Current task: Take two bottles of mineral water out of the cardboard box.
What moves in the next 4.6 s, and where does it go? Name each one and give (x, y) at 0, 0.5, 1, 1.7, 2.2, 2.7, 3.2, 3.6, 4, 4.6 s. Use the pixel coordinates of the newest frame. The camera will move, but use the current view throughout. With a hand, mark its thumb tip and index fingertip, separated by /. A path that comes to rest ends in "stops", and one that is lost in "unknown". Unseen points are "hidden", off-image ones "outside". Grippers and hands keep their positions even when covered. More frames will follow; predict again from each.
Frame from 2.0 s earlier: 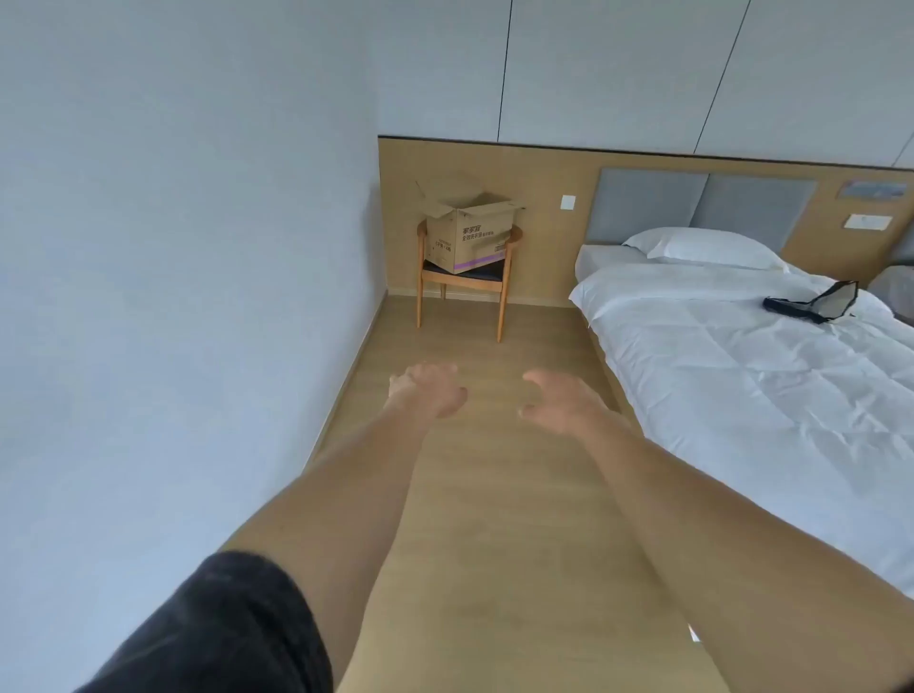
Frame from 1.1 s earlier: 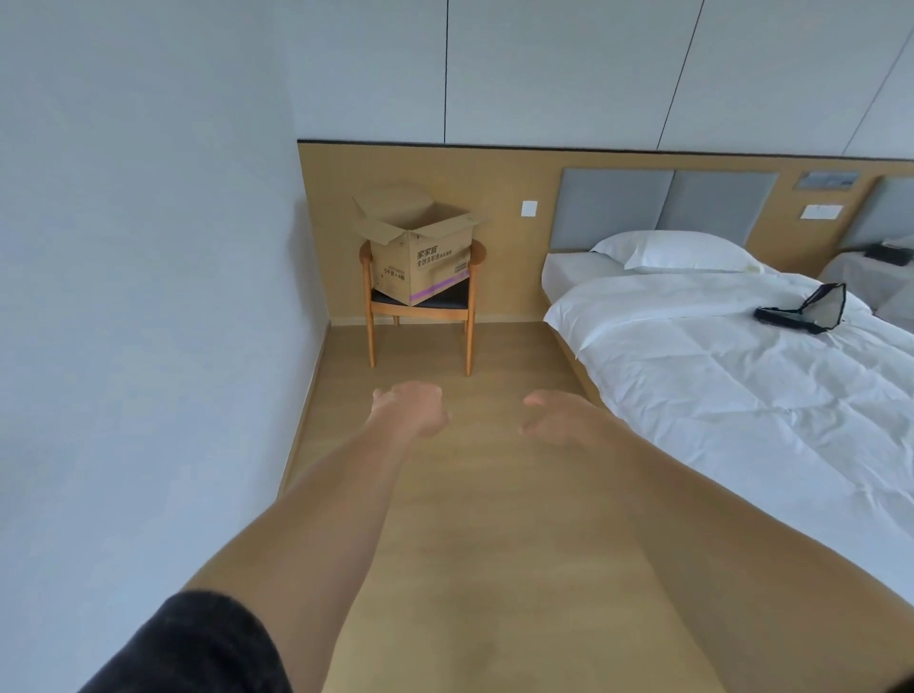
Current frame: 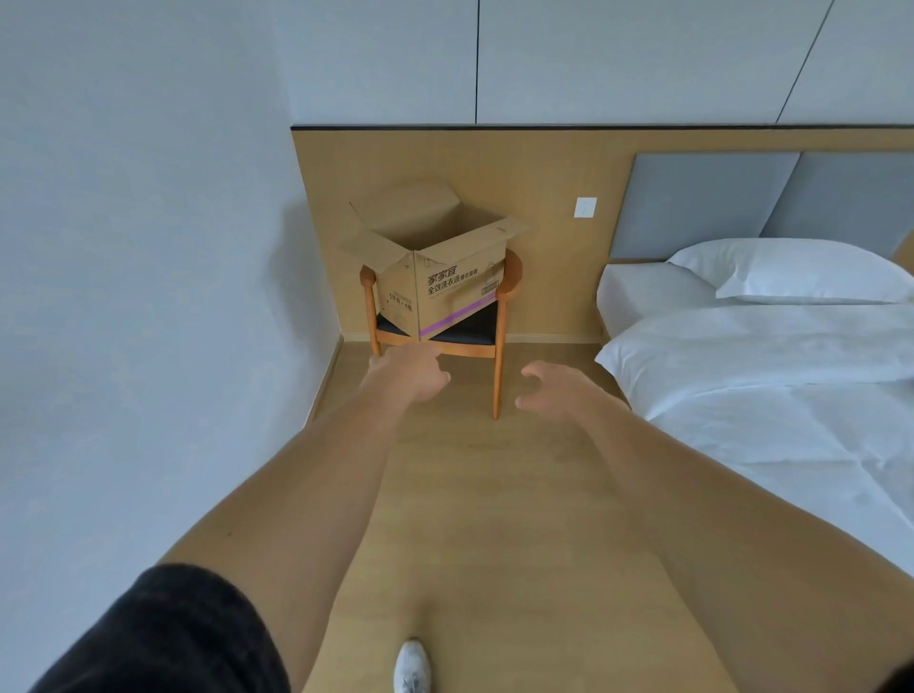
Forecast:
left hand: (445, 371)/(434, 351) (432, 271)/(427, 267) (441, 248)/(437, 245) (461, 216)/(454, 215) (455, 210)/(447, 209) (440, 222)/(432, 223) (435, 242)/(424, 242) (448, 259)/(441, 260) (451, 275)/(446, 276) (453, 272)/(448, 274)
right hand: (521, 399)/(526, 368) (492, 290)/(498, 274) (483, 254)/(490, 248) (496, 206)/(495, 203) (486, 195)/(488, 194) (461, 206)/(462, 207) (452, 231)/(449, 231) (458, 250)/(452, 253) (466, 264)/(454, 268) (463, 268)/(454, 272)

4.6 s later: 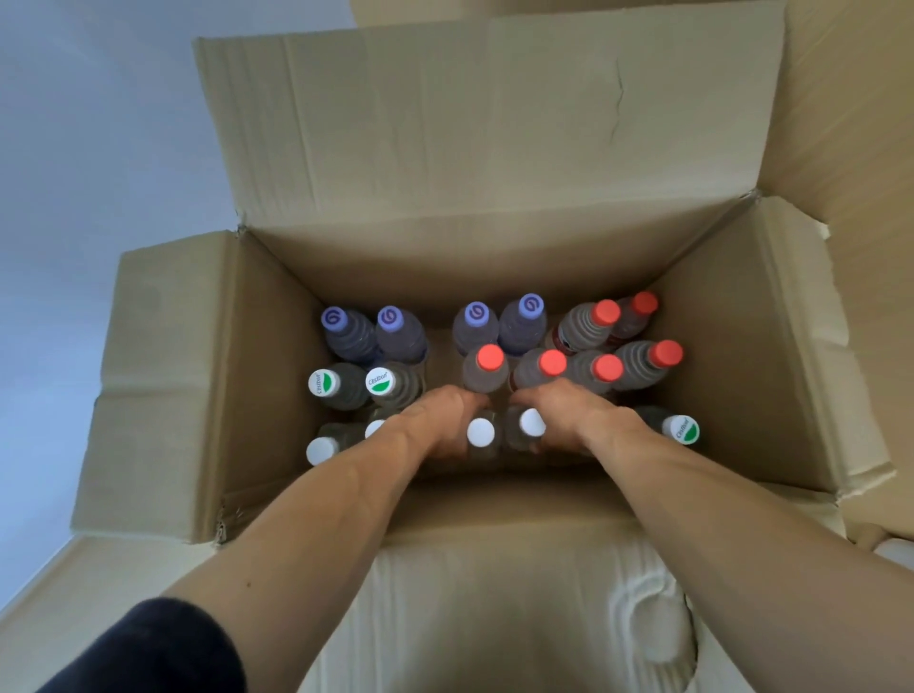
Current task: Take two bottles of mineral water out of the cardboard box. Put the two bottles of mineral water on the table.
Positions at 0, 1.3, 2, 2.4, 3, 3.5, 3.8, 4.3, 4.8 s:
white-capped water bottle with red label: (480, 437) (438, 304) (493, 373) (431, 413) outside outside hidden hidden hidden
white-capped water bottle with red label: (526, 427) (565, 342) (624, 360) (550, 361) (74, 679) outside outside hidden hidden
left hand: (486, 448)/(490, 418) (481, 71)/(522, 201) (560, 276)/(506, 250) (435, 302)/(453, 298) outside unknown
right hand: (534, 444)/(517, 413) (611, 151)/(559, 192) (631, 133)/(565, 225) (492, 248)/(468, 266) outside unknown

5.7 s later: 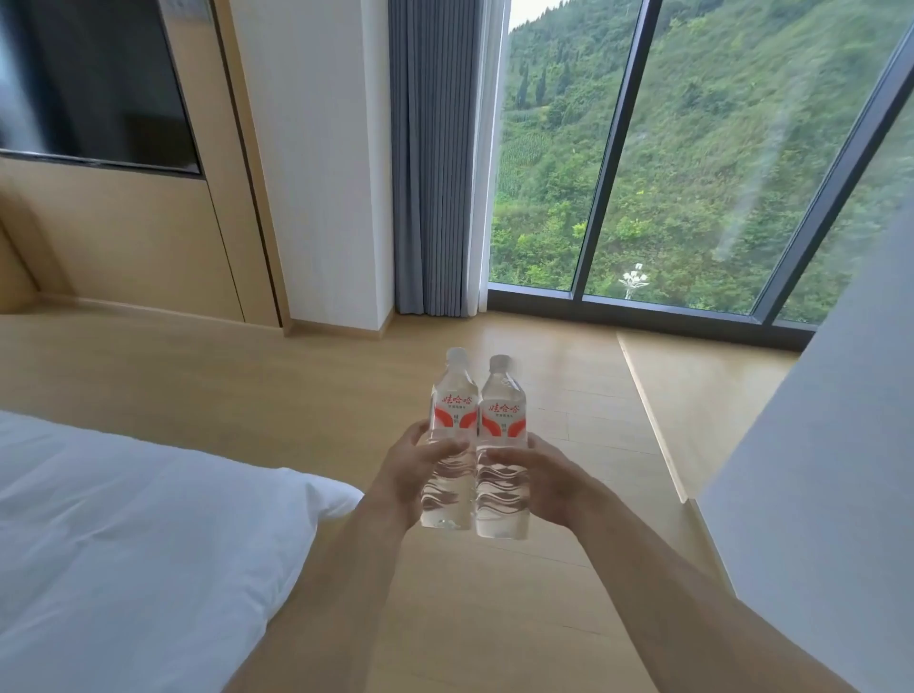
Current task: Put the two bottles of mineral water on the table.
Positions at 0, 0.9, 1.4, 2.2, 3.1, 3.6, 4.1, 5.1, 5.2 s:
white-capped water bottle with red label: (451, 443) (374, 317) (366, 271) (289, 235) (183, 208) (133, 207) (58, 195) outside outside
white-capped water bottle with red label: (501, 450) (404, 313) (391, 266) (317, 230) (202, 206) (151, 207) (79, 193) outside outside
left hand: (473, 446)/(455, 424) (388, 312)/(370, 309) (377, 264)/(365, 267) (301, 231)/(289, 234) (195, 202)/(177, 208) (145, 200)/(126, 207) (70, 192)/(55, 193) outside outside
right hand: (480, 460)/(472, 440) (394, 314)/(386, 317) (385, 266)/(378, 272) (309, 230)/(309, 234) (202, 206)/(194, 210) (152, 209)/(142, 208) (76, 195)/(70, 195) outside outside

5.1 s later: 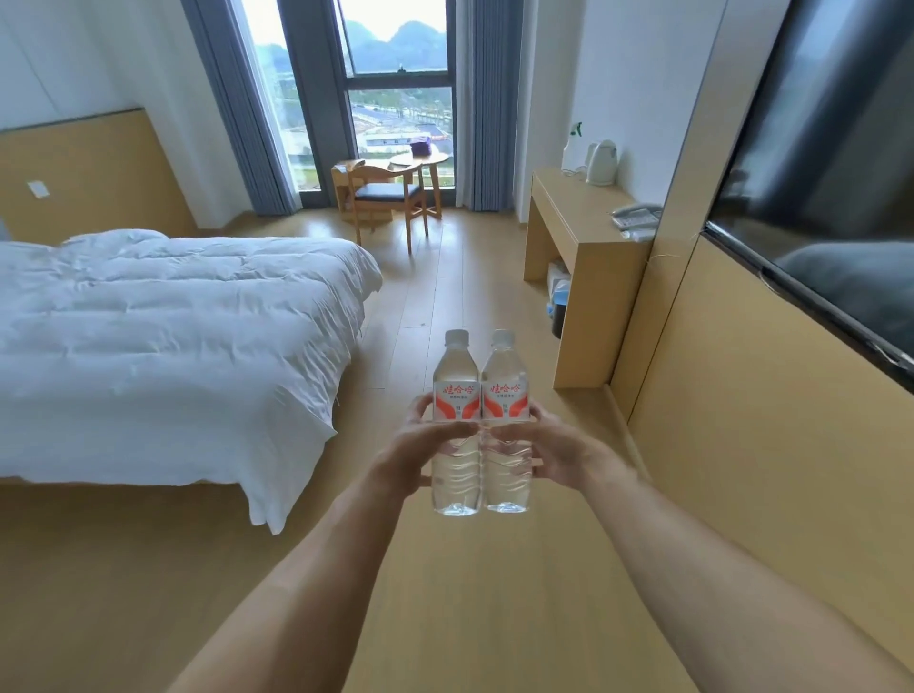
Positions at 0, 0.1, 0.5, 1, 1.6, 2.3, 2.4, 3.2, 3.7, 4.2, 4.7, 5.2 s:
white-capped water bottle with red label: (456, 426) (453, 405) (437, 325) (427, 265) (435, 211) (453, 178) (455, 171) (508, 151) (560, 153) (595, 153) (609, 159) (611, 163)
white-capped water bottle with red label: (506, 424) (500, 404) (472, 329) (451, 268) (454, 214) (469, 180) (471, 175) (523, 162) (570, 158) (602, 160) (615, 169) (617, 169)
left hand: (482, 430)/(457, 394) (477, 407)/(452, 375) (450, 324)/(436, 305) (436, 264)/(429, 252) (445, 208)/(434, 203) (459, 172)/(455, 172) (461, 165)/(458, 165) (515, 151)/(517, 145) (561, 152)/(567, 149) (591, 154)/(602, 152) (606, 160)/(616, 157) (607, 165)/(619, 160)
right hand: (488, 439)/(494, 406) (484, 417)/(490, 388) (459, 334)/(468, 320) (437, 268)/(449, 264) (447, 210)/(448, 214) (463, 173)/(468, 181) (465, 168)/(470, 176) (518, 157)/(523, 161) (564, 154)/(574, 156) (594, 161)/(608, 158) (606, 171)/(620, 169) (610, 173)/(623, 167)

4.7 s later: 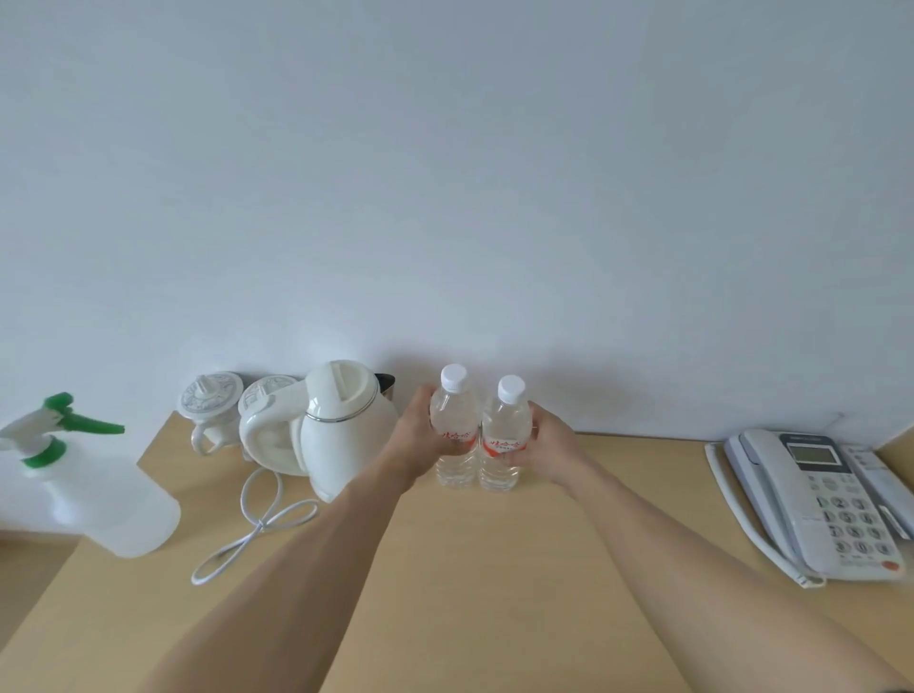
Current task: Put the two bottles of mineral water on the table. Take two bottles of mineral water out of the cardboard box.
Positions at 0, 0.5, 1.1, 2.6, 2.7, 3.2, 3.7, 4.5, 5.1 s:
white-capped water bottle with red label: (454, 429) (454, 425) (456, 428) (457, 398) stops
white-capped water bottle with red label: (504, 436) (499, 427) (500, 428) (501, 405) stops
left hand: (473, 445)/(453, 401) (464, 445)/(451, 397) (461, 423)/(447, 376) (442, 387)/(433, 364) (440, 387)/(432, 364) (442, 393)/(430, 366) (443, 391)/(428, 372) (485, 307)/(464, 298) (838, 441)/(796, 403)
right hand: (497, 464)/(504, 419) (493, 452)/(499, 408) (504, 434)/(510, 391) (507, 405)/(514, 375) (504, 401)/(509, 372) (501, 401)/(517, 373) (502, 400)/(518, 373) (567, 363)/(582, 355) (886, 509)/(894, 493)

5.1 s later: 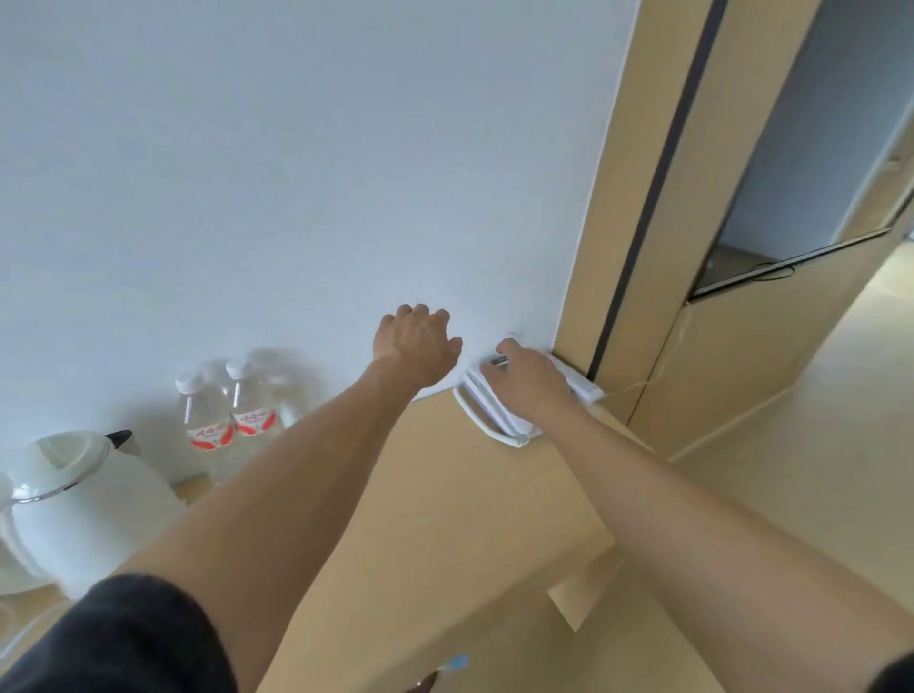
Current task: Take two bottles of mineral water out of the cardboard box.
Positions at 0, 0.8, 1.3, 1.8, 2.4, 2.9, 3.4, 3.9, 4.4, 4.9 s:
left hand: (453, 333)/(437, 323) outside outside outside outside outside outside outside outside outside
right hand: (485, 360)/(498, 354) outside outside outside outside outside outside outside outside outside

